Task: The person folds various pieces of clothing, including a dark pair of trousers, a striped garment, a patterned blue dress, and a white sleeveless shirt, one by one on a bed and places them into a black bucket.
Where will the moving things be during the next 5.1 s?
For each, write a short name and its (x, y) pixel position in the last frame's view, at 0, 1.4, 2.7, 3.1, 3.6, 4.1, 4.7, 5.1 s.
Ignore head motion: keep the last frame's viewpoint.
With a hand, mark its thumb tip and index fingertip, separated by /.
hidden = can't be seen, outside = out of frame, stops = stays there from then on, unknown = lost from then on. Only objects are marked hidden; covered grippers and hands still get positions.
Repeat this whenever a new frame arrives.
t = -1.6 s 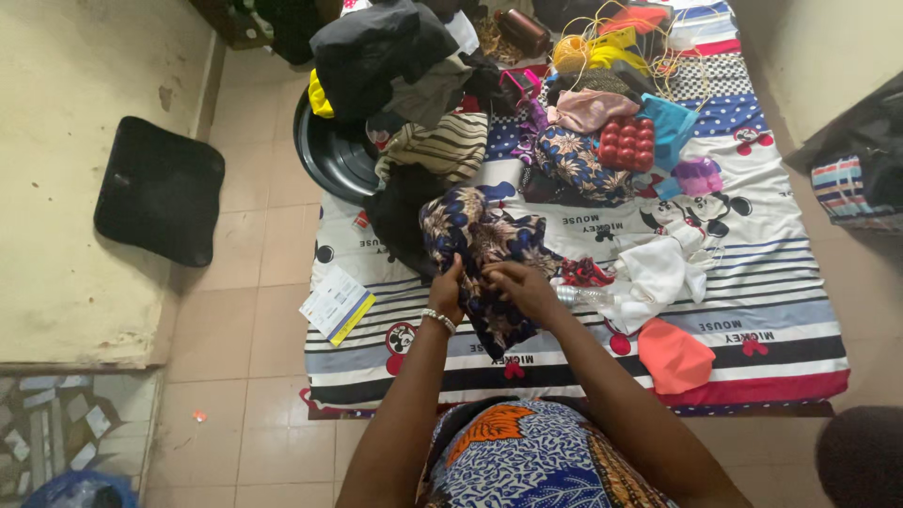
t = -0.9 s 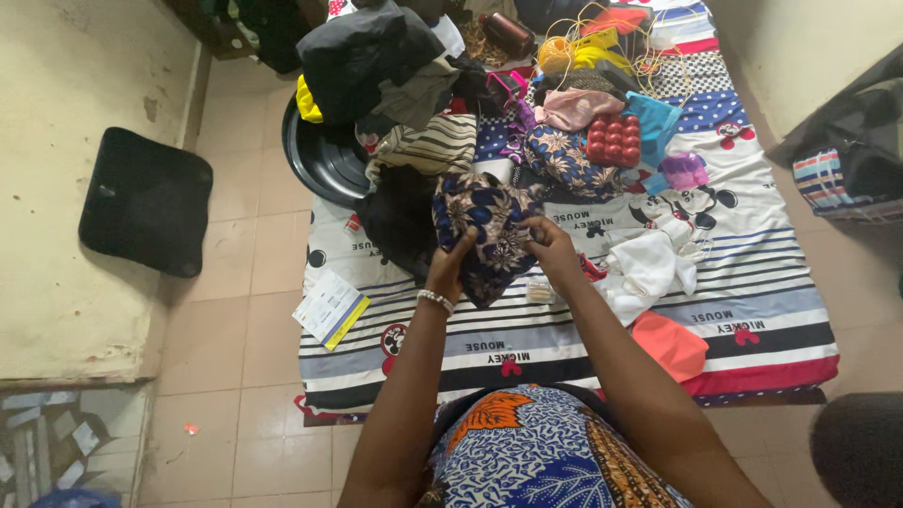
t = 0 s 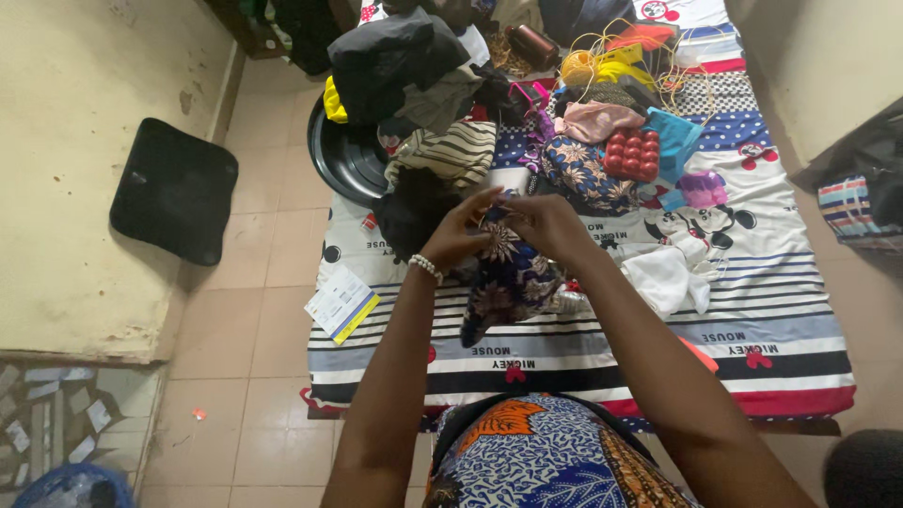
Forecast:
blue floral patterned dress: (508, 275) (499, 230) (537, 292) (531, 300) (524, 294) (523, 294) (514, 291) (506, 293)
clear plastic bottle: (567, 301) (567, 301) hidden hidden hidden (606, 331) (673, 223) (623, 238)
left hand: (493, 237)/(489, 186) (426, 230)/(420, 223) (442, 340)/(453, 352) (475, 362)/(457, 356) (535, 348)/(528, 349) (533, 342)/(529, 344) (506, 343)/(502, 344) (474, 347)/(464, 349)
right hand: (508, 224)/(506, 205) (575, 160)/(574, 159) (513, 348)/(510, 344) (623, 348)/(623, 332) (600, 317)/(614, 298) (595, 335)/(602, 316) (720, 245)/(721, 250) (618, 273)/(622, 283)

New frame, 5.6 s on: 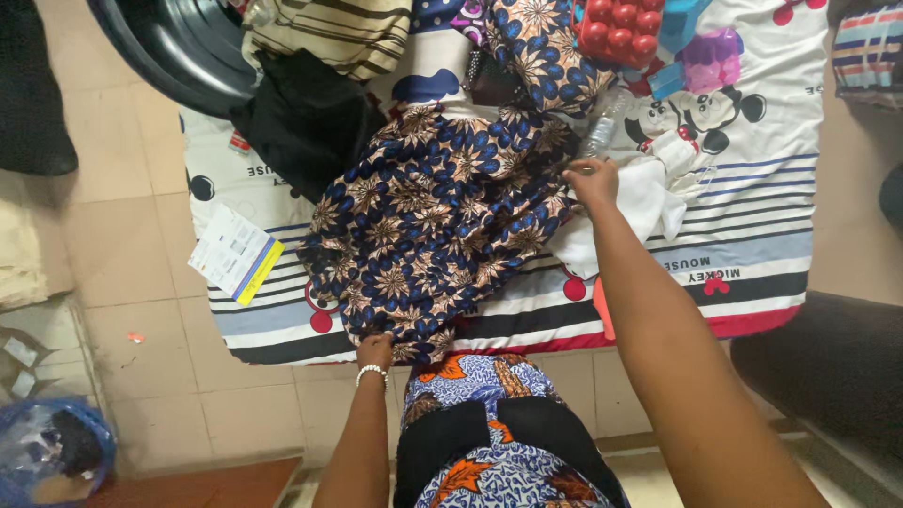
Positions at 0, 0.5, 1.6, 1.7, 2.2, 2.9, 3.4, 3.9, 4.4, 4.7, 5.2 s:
blue floral patterned dress: (437, 219) (437, 220) (440, 156) (436, 116) (403, 186) (464, 270) (459, 268) (452, 238) (455, 233) stops
clear plastic bottle: (602, 127) (663, 88) (669, 77) stops
left hand: (391, 328)/(386, 335) (381, 315)/(358, 320) (207, 139)/(226, 128) (115, 115)/(135, 97) (179, 309)/(190, 281) (315, 374)/(325, 370) (327, 389)/(328, 391) (308, 259)/(318, 258) (328, 216)/(329, 214) (346, 233)/(327, 206) (345, 242)/(309, 215)
right hand: (570, 171)/(581, 164) (605, 159)/(618, 153) (660, 107)/(660, 100) (730, 72)/(733, 64) (672, 221)/(674, 204) (617, 328)/(623, 322) (623, 302)/(625, 308) (605, 277)/(607, 281) (611, 268)/(620, 268) (575, 284)/(567, 258) (590, 283)/(603, 273)

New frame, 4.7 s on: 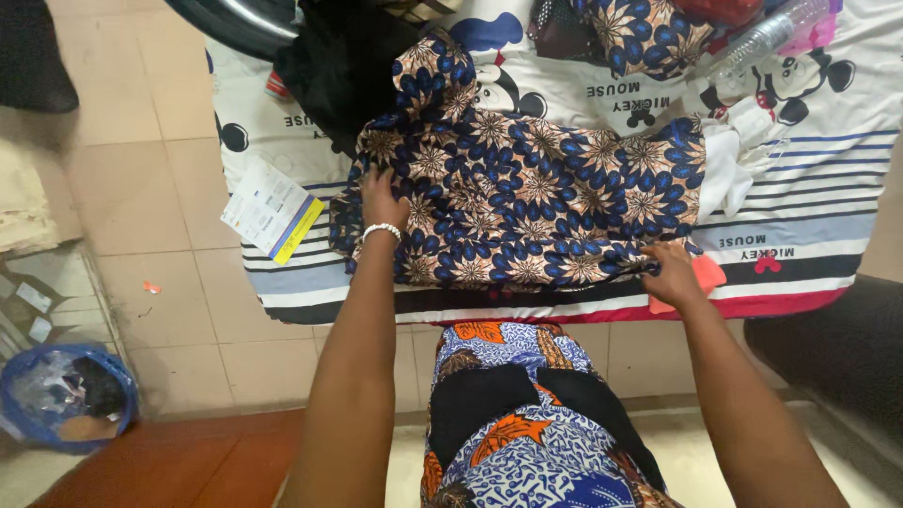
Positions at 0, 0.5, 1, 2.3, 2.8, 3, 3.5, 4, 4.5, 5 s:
blue floral patterned dress: (522, 200) (524, 198) (524, 189) (521, 173) (512, 188) (528, 189) (552, 215) (549, 236) (565, 236) (556, 237)
left hand: (405, 198)/(385, 167) (398, 208)/(360, 175) (364, 184)/(358, 179) (391, 162)/(413, 160) (426, 155)/(424, 123) (449, 154)/(459, 129) (446, 204)/(450, 195) (452, 266)/(454, 259) (529, 254)/(516, 207) (547, 258)/(523, 213)
right hand: (652, 268)/(647, 240) (665, 267)/(678, 258) (662, 260)/(670, 256) (466, 154)/(449, 121) (613, 143)/(609, 114) (658, 145)/(657, 130) (701, 234)/(703, 222) (699, 255)/(700, 244) (601, 233)/(619, 195) (688, 235)/(753, 210)

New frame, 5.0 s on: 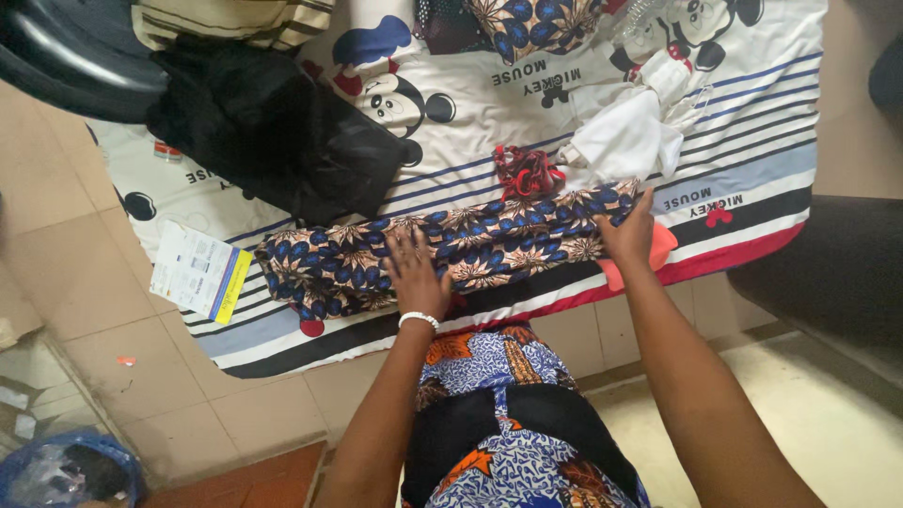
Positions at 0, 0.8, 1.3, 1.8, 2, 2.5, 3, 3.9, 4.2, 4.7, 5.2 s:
blue floral patterned dress: (459, 248) (403, 254) (394, 254) (408, 253) (434, 247) (380, 257) (378, 259) (358, 259) (363, 254) (375, 266) (420, 239)
left hand: (451, 273)/(416, 233) (462, 225)/(484, 228) (421, 264)/(409, 254) (501, 273)/(473, 234) (498, 266)/(494, 231) (380, 261)/(400, 264) (395, 277)/(376, 270) (352, 261)/(346, 257) (358, 259)/(323, 259) (367, 270)/(365, 263) (392, 272)/(403, 258)
right hand: (596, 219)/(652, 184) (494, 238)/(509, 217) (504, 248)/(533, 225) (507, 246)/(516, 231) (518, 239)/(529, 214) (395, 306)/(394, 263) (431, 271)/(454, 248) (355, 320)/(349, 274) (371, 296)/(350, 253) (398, 240)/(397, 229) (448, 215)/(438, 224)

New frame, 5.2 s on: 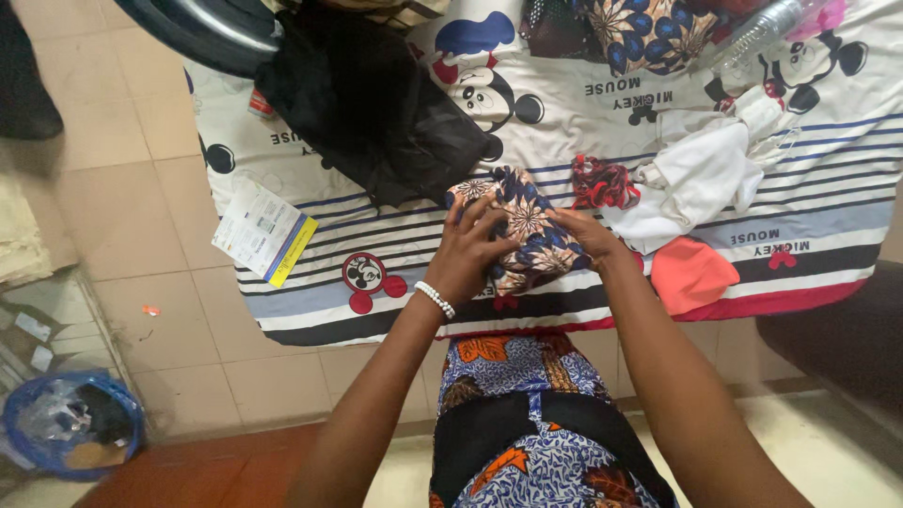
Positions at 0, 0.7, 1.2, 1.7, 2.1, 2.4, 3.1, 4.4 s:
blue floral patterned dress: (522, 233) (497, 232) (488, 245) (505, 251) (558, 261) (633, 297) (696, 432) outside
left hand: (499, 261)/(515, 248) (452, 253)/(425, 251) (456, 245)/(452, 245) (463, 220)/(475, 236) (506, 221)/(530, 225) (579, 253)/(608, 249) (678, 395)/(673, 386) outside
right hand: (548, 213)/(531, 220) (539, 217)/(561, 177) (509, 224)/(520, 207) (545, 227)/(527, 233) (624, 238)/(582, 239) (729, 288)/(677, 274) (798, 478)/(744, 426) outside

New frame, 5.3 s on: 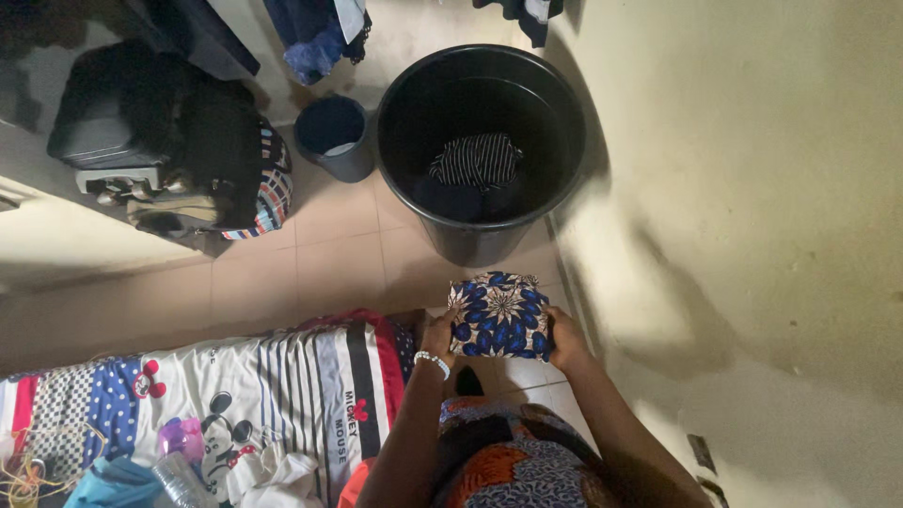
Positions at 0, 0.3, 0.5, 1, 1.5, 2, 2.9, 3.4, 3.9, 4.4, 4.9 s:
blue floral patterned dress: (498, 316) (491, 295) (486, 291) (491, 252) (498, 251) (497, 226) (498, 267) (498, 267) hidden hidden hidden
left hand: (456, 308)/(465, 308) (450, 280)/(458, 279) (449, 271)/(448, 271) (455, 232)/(459, 234) (469, 206)/(470, 208) (484, 190)/(480, 187) (504, 268)/(499, 264) (494, 329)/(482, 329) (484, 473)/(473, 476) outside outside
right hand: (545, 307)/(531, 309) (535, 281)/(521, 282) (536, 272)/(524, 272) (541, 235)/(529, 228) (528, 246)/(522, 242) (525, 256)/(535, 250) (499, 256)/(486, 264) (488, 320)/(476, 328) (484, 474)/(479, 487) outside outside

